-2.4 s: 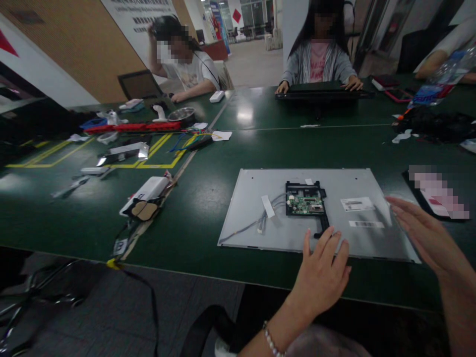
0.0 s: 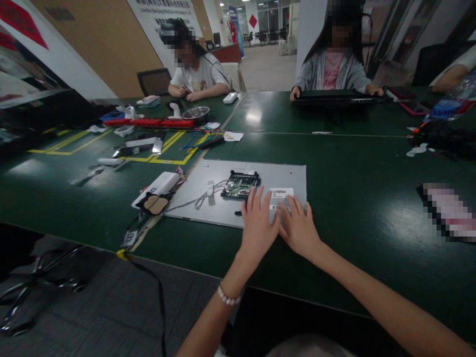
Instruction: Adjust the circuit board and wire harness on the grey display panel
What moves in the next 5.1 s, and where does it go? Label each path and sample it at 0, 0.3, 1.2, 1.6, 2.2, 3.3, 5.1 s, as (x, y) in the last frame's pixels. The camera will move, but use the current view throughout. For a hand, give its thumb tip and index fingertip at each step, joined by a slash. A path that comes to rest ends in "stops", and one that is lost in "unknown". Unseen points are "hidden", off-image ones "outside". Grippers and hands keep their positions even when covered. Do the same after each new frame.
grey display panel: (242, 195) (242, 195) (242, 195) (242, 195) (242, 195) (242, 195) (261, 207)
green circuit board in black bracket: (240, 188) (241, 184) (229, 172) (229, 172) (229, 172) (231, 172) (241, 181)
grey wire harness: (201, 199) (201, 199) (198, 180) (197, 183) (194, 185) (194, 185) (209, 201)
long white tape strip: (210, 188) (210, 188) (205, 174) (202, 178) hidden hidden (226, 155)
left hand: (275, 213)/(273, 194) (251, 192)/(251, 183) (209, 178)/(204, 170) (198, 176)/(200, 177) (217, 156)/(222, 155) (240, 181)/(230, 168) (198, 182)/(198, 182)
right hand: (279, 223)/(281, 204) (277, 222)/(280, 203) (278, 221)/(280, 202) (277, 222)/(280, 203) (276, 221)/(279, 202) (277, 223)/(280, 204) (346, 196)/(336, 190)

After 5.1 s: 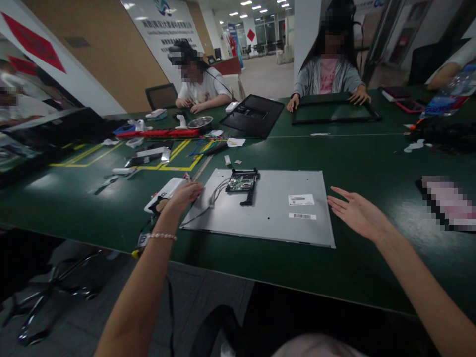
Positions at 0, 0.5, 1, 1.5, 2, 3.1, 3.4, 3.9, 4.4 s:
grey display panel: (261, 206) (266, 208) (276, 212) (293, 218) (307, 222) (319, 219) (329, 217) (331, 214) (333, 214)
green circuit board in black bracket: (242, 183) (246, 186) (252, 188) (266, 193) (279, 194) (289, 192) (297, 191) stops
grey wire harness: (211, 201) (216, 203) (222, 206) (235, 212) (247, 213) (258, 212) (267, 211) stops
left hand: (201, 186)/(201, 186) (204, 190)/(204, 186) (208, 193)/(203, 184) (219, 195)/(212, 187) (229, 199)/(224, 189) (241, 201)/(240, 196) (249, 202)/(248, 195) (260, 206)/(253, 194) (291, 202)/(289, 170)
right hand: (341, 192)/(333, 188) (345, 197)/(342, 188) (356, 200)/(359, 187) (377, 209)/(374, 199) (393, 215)/(389, 207) (405, 220)/(400, 217) (415, 216)/(412, 215) (404, 218)/(406, 210) (382, 221)/(386, 210)

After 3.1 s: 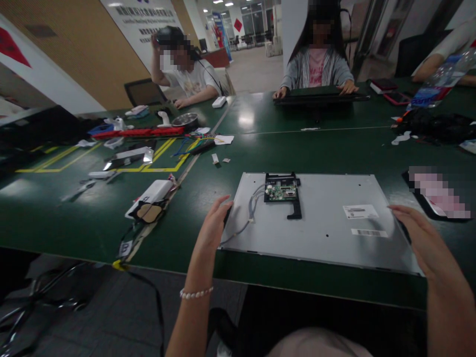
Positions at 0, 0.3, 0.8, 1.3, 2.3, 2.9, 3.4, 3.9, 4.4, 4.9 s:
grey display panel: (312, 217) (322, 215) (324, 211) stops
green circuit board in black bracket: (282, 190) (290, 189) (292, 188) (291, 188) (315, 203) stops
grey wire harness: (251, 212) (260, 211) (263, 210) (261, 210) (271, 226) stops
left hand: (232, 203)/(232, 196) (241, 202)/(240, 196) (253, 206)/(245, 194) (285, 200)/(281, 168) (308, 219)/(306, 180) (311, 220)/(308, 180) (310, 220)/(307, 181) (311, 222)/(307, 180) (304, 220)/(300, 175) (303, 219)/(301, 177)
right hand: (394, 212)/(390, 209) (404, 208)/(401, 207) (393, 210)/(394, 203) (372, 215)/(376, 204) (372, 216)/(376, 203) (372, 216)/(375, 203) (372, 216)/(375, 204) (371, 217)/(375, 204) (348, 212)/(351, 190) (331, 214)/(327, 184)

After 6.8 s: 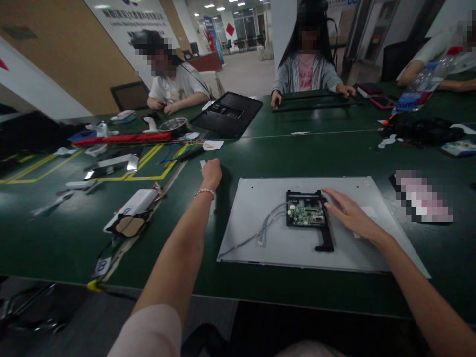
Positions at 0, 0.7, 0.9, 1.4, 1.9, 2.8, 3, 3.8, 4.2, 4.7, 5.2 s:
long white tape strip: (203, 165) (203, 165) (203, 165) (203, 165) (203, 165) (203, 165) (203, 165) (203, 165) (204, 166) (227, 186) (270, 222)
small white tape piece: hidden (250, 182) (262, 189) (257, 185) (278, 187) (313, 190) stops
left hand: (217, 166)/(219, 166) (248, 179)/(253, 178) (259, 188)/(266, 185) (260, 188)/(264, 182) (265, 187)/(265, 190) (310, 194)/(313, 194) (310, 193)/(313, 192) (208, 180)/(211, 172) (207, 178)/(208, 168) (240, 185)/(249, 176) (273, 239)/(281, 222)
right hand: (327, 206)/(320, 189) (325, 208)/(319, 191) (325, 208)/(319, 192) (325, 209)/(318, 193) (325, 209)/(318, 193) (323, 209)/(318, 192) (323, 209)/(318, 192) (326, 207)/(321, 190) (326, 207)/(321, 190) (327, 206)/(323, 186) (286, 238)/(273, 229)

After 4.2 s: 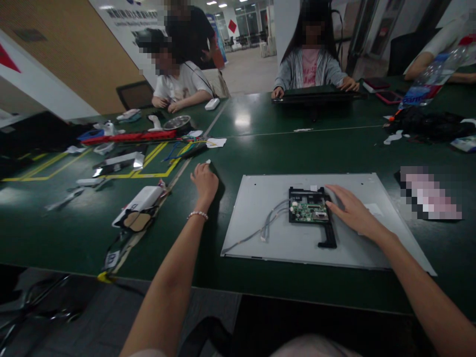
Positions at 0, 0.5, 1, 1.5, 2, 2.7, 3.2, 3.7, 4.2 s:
long white tape strip: (207, 163) (230, 182) (271, 219) (269, 217) (270, 221) (266, 216) stops
left hand: (210, 175)/(211, 165) (242, 181)/(251, 172) (275, 234)/(283, 217) (266, 235)/(260, 212) (267, 234)/(271, 219) (270, 235)/(277, 222) (271, 232)/(278, 221) (271, 226)/(275, 217) (273, 227)/(274, 215)
right hand: (328, 204)/(323, 186) (330, 202)/(326, 183) (288, 233)/(275, 224) (286, 226)/(279, 224) (285, 233)/(278, 233) (284, 233)/(278, 233) (282, 239)/(273, 236) (271, 267)/(272, 234) (279, 264)/(275, 238)

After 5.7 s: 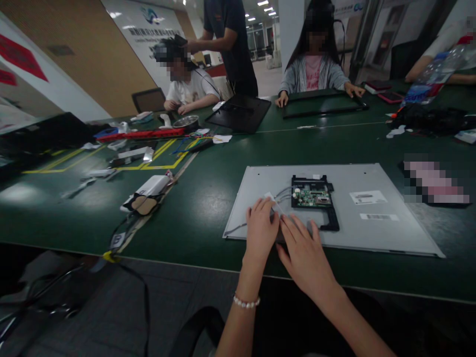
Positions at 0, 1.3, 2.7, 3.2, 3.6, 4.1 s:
grey display panel: (321, 205) (321, 205) (263, 196) (236, 188) stops
green circuit board in black bracket: (311, 195) (311, 195) (256, 188) (232, 180) (232, 179) (226, 169)
grey wire harness: (242, 226) (242, 226) (206, 205) (188, 193) (189, 193) (189, 186)
long white tape strip: (271, 200) (273, 203) hidden (199, 189) (199, 188) (197, 181)
small white tape piece: (316, 177) (316, 177) (259, 172) (235, 168) (235, 167) hidden
left hand: (275, 214)/(278, 205) (235, 176)/(236, 173) (234, 176)/(228, 168) (242, 180)/(240, 175) (241, 182)/(239, 178) (235, 171)/(232, 169)
right hand: (283, 244)/(278, 221) (407, 186)/(403, 178) (300, 215)/(300, 193) (263, 203)/(268, 187) stops

